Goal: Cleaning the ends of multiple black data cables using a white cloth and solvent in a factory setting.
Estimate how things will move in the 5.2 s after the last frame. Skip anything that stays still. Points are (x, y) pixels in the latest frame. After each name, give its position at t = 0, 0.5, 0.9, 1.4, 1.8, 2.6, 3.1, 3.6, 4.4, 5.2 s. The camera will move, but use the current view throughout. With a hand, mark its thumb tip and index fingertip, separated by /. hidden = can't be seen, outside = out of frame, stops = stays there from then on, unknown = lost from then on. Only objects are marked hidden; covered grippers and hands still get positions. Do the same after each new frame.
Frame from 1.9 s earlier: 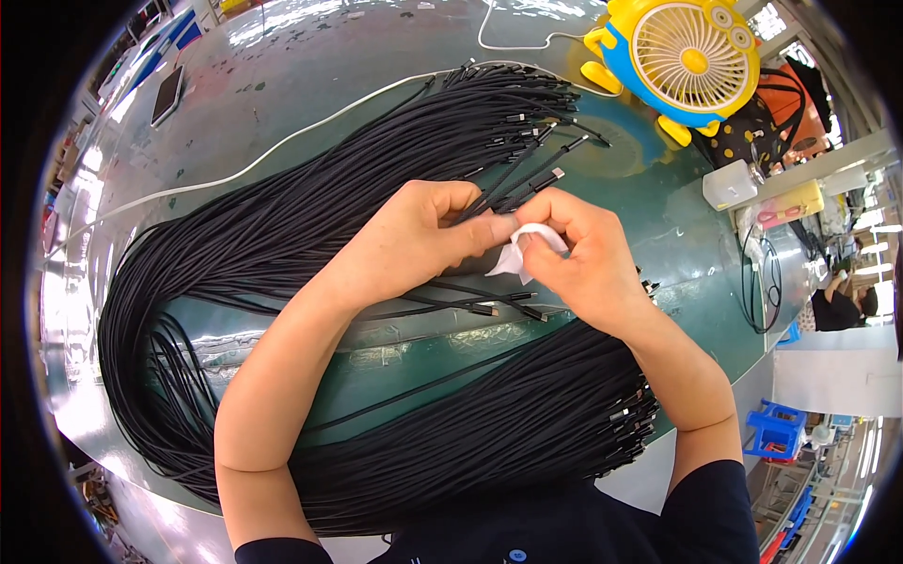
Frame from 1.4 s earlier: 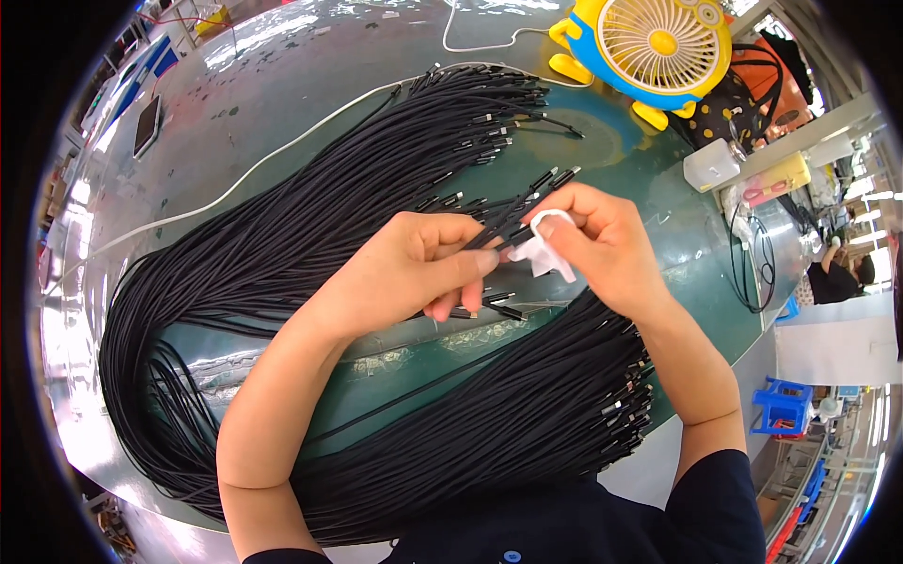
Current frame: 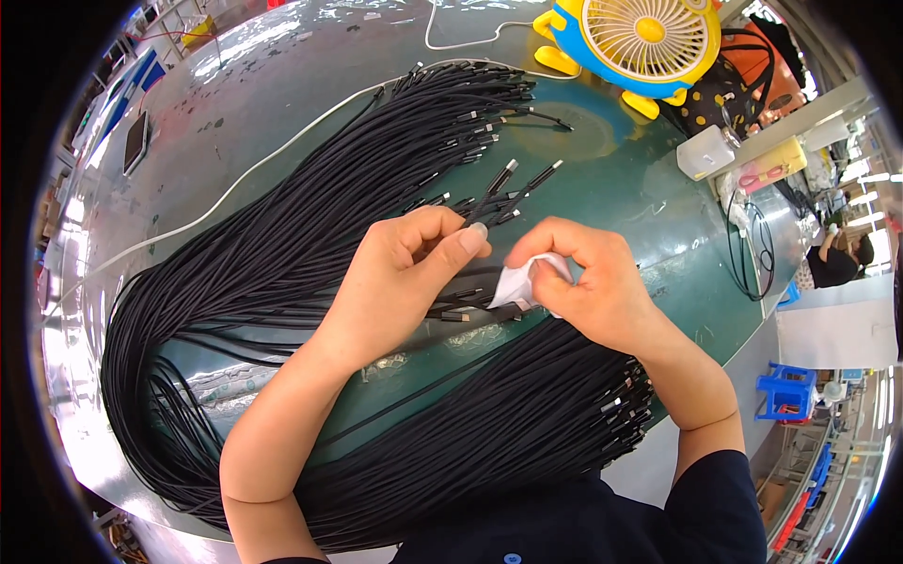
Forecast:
white cloth: (525, 282) (538, 265) (538, 266) (523, 275) (529, 279) (527, 276) (537, 270) (549, 267) (590, 245) (552, 233)
small bunch of black cables: (463, 228) (478, 248) (452, 247) (460, 248) (470, 245) (482, 281) (482, 280) (478, 264) (429, 309) (429, 309)
bunch of black data cables: (423, 209) (423, 209) (423, 209) (423, 209) (423, 209) (423, 209) (423, 209) (423, 209) (433, 224) (432, 228)
left hand: (479, 239)/(474, 261) (490, 243)/(498, 277) (489, 251)/(480, 267) (495, 258)/(482, 268) (489, 249)/(486, 266) (497, 250)/(492, 315) (489, 244)/(482, 317) (498, 269)/(489, 295) (404, 257)/(402, 209) (399, 237)/(388, 225)
right hand: (531, 260)/(524, 252) (541, 238)/(535, 235) (537, 244)/(528, 237) (531, 263)/(519, 246) (535, 260)/(528, 254) (528, 252)/(521, 245) (535, 246)/(525, 234) (552, 242)/(537, 238) (603, 236)/(590, 223) (565, 237)/(568, 225)

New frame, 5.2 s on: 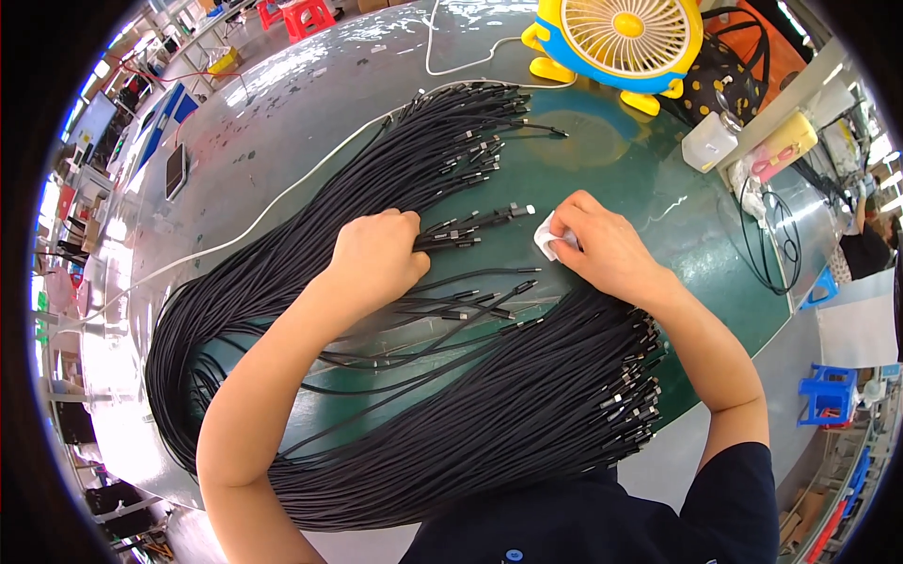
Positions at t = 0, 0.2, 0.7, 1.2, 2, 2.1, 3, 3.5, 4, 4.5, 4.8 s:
white cloth: (550, 237) (545, 228) (426, 229) (440, 219) (436, 241) (443, 239) (444, 230) (469, 223) (438, 233) (433, 234) (424, 235)
bunch of black data cables: (429, 238) (404, 196) (370, 202) (354, 204) (365, 215) (369, 214) (373, 202) (405, 197) (385, 212) (375, 210) (372, 201)
left hand: (409, 249)/(400, 238) (416, 217)/(408, 233) (396, 214)/(409, 241) (404, 223)/(396, 229) (412, 231)/(407, 238) (414, 229)/(413, 238) (417, 217)/(426, 232) (434, 226)/(430, 222) (412, 223)/(406, 221) (402, 215)/(396, 217) (398, 207)/(392, 211)
right hand: (563, 239)/(565, 228) (549, 225)/(551, 221) (421, 204)/(415, 204) (440, 208)/(432, 197) (440, 231)/(428, 220) (444, 234)/(433, 229) (459, 214)/(451, 201) (467, 210)/(455, 201) (439, 214)/(436, 212) (427, 222)/(428, 210) (424, 214)/(426, 208)

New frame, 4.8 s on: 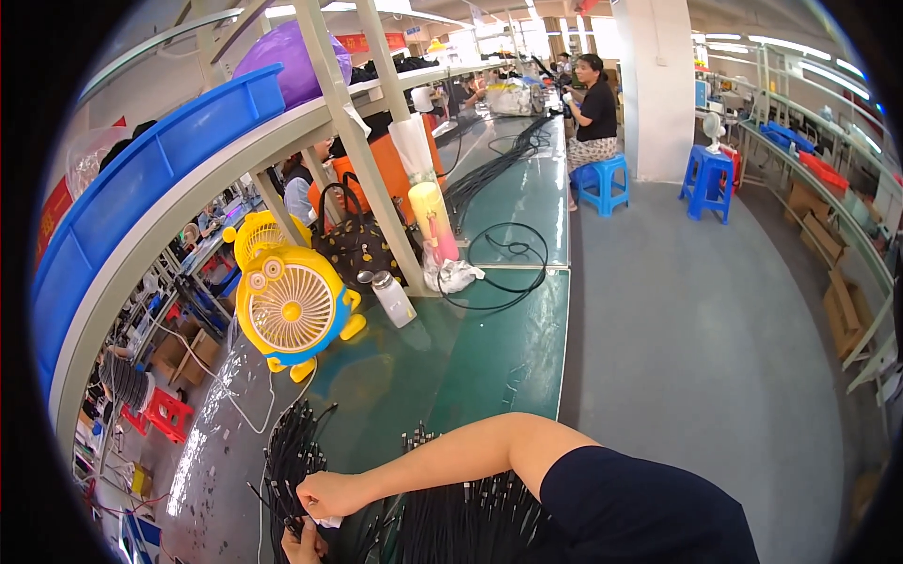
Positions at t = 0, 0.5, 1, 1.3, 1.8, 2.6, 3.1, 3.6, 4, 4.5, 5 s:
white cloth: (327, 520) (322, 512) (351, 504) (334, 496) (338, 515) (333, 522) (327, 510) (346, 518) (338, 507) (329, 522) (336, 527)
bunch of black data cables: (293, 525) (298, 525) (295, 523) (316, 529) (311, 530) (303, 533) (302, 528) (316, 531) (306, 529) stops
left hand: (306, 518)/(308, 522) (308, 517)/(315, 520) (304, 516)/(316, 519) (327, 521)/(334, 524) (324, 522)/(329, 524) (314, 525)/(327, 536) (319, 521)/(321, 528) (334, 522)/(330, 528) (317, 518)/(326, 520) (324, 527)/(326, 525) (323, 530)/(331, 532)
right hand: (315, 512)/(316, 508) (330, 514)/(328, 511) (359, 507)/(349, 505) (327, 488)/(318, 485) (328, 512)/(332, 510) (327, 518)/(331, 515) (329, 512)/(323, 506) (335, 514)/(338, 509) (346, 510)/(345, 505) (317, 517)/(317, 511) (326, 522)/(331, 518)

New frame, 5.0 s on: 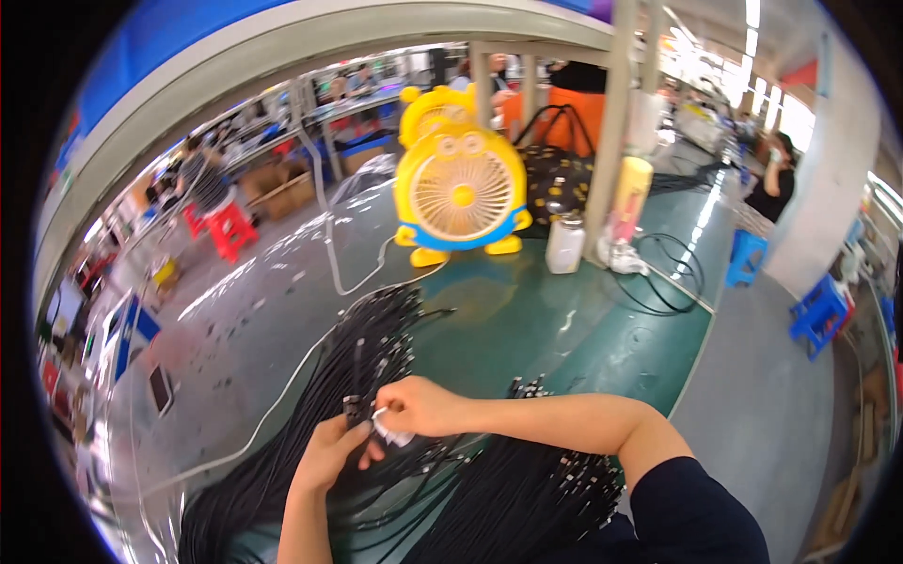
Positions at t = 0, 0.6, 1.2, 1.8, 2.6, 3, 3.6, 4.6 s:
white cloth: (391, 429) (393, 427) (410, 410) (402, 421) (394, 401) (394, 413) (405, 413) (391, 419)
left hand: (373, 424)/(379, 430) (368, 421)/(372, 432) (379, 415)/(379, 417) (375, 405)/(379, 408) (376, 409)/(375, 414) (379, 415)/(376, 420) (364, 404)/(367, 414) (367, 413)/(372, 435)
right hand: (385, 419)/(390, 415) (386, 421)/(389, 416) (403, 400)/(400, 401) (397, 412)/(397, 410) (395, 396)/(387, 388) (390, 401)/(387, 400) (407, 421)/(400, 412) (388, 414)/(390, 412)

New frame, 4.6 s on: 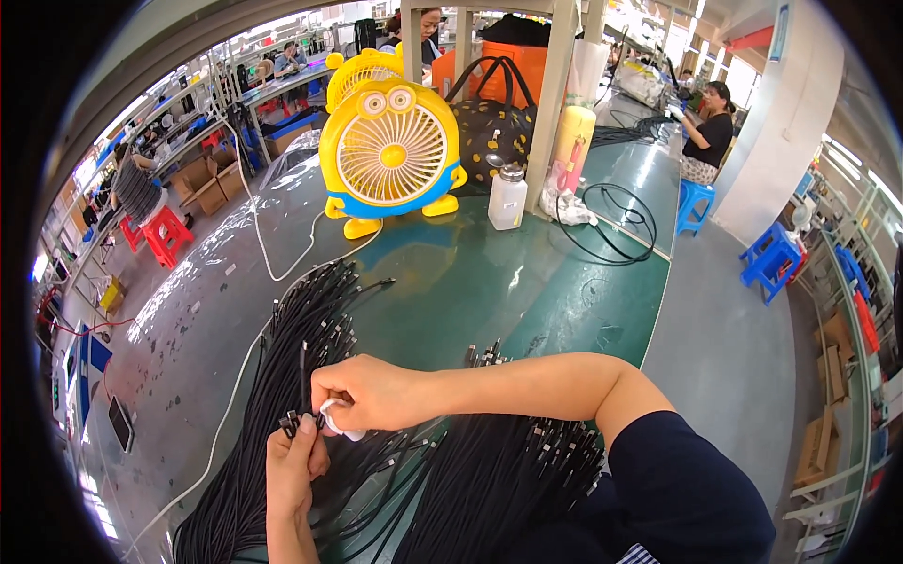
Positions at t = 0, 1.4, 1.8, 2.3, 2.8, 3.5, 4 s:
white cloth: (339, 420) (424, 362) (543, 168) (524, 170) (473, 233) (347, 408) (349, 401)
bunch of black data cables: (293, 424) (326, 408) (338, 423) (346, 430) (314, 406) (308, 407) (304, 410)
left hand: (313, 417)/(324, 440) (336, 414)/(334, 415) (351, 429)/(336, 428) (358, 437)/(351, 438) (324, 416)/(326, 419) (318, 407)/(332, 416) (313, 406)/(334, 419)
right hand: (334, 416)/(336, 413) (421, 352)/(409, 348) (526, 169)/(541, 161) (505, 178)/(525, 170) (517, 176)/(514, 164) (337, 393)/(330, 391) (342, 390)/(330, 388)

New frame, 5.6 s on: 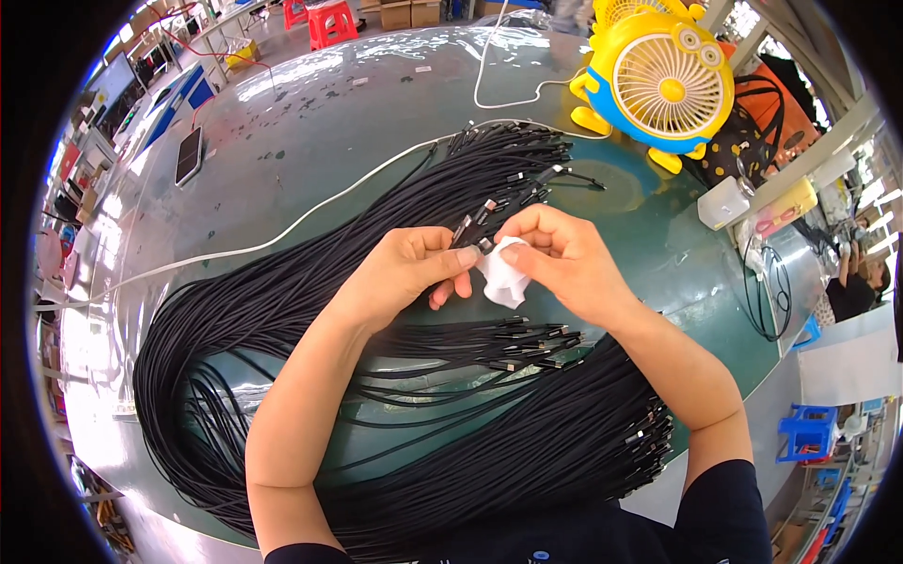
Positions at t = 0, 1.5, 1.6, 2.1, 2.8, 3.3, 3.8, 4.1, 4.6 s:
white cloth: (504, 274) (568, 231) (548, 264) (523, 275) (527, 266) (527, 266) (534, 294) (529, 305) (540, 293)
bunch of black data cables: (464, 240) (484, 255) (484, 255) (464, 249) (469, 253) (462, 256) (478, 282) stops
left hand: (474, 252)/(464, 267) (496, 266)/(494, 271) (498, 263)/(498, 265) (489, 249)/(495, 269) (486, 249)/(492, 274) (500, 262)/(491, 277) (509, 296)/(497, 297) (511, 294)/(501, 296) (510, 287)/(500, 292)
right hand: (509, 247)/(505, 249) (576, 215)/(558, 203) (555, 239)/(539, 233) (532, 242)/(515, 228) (536, 261)/(515, 227) (532, 257)/(521, 246) (529, 283)/(522, 280) (531, 294)/(521, 287) (549, 269)/(535, 267)

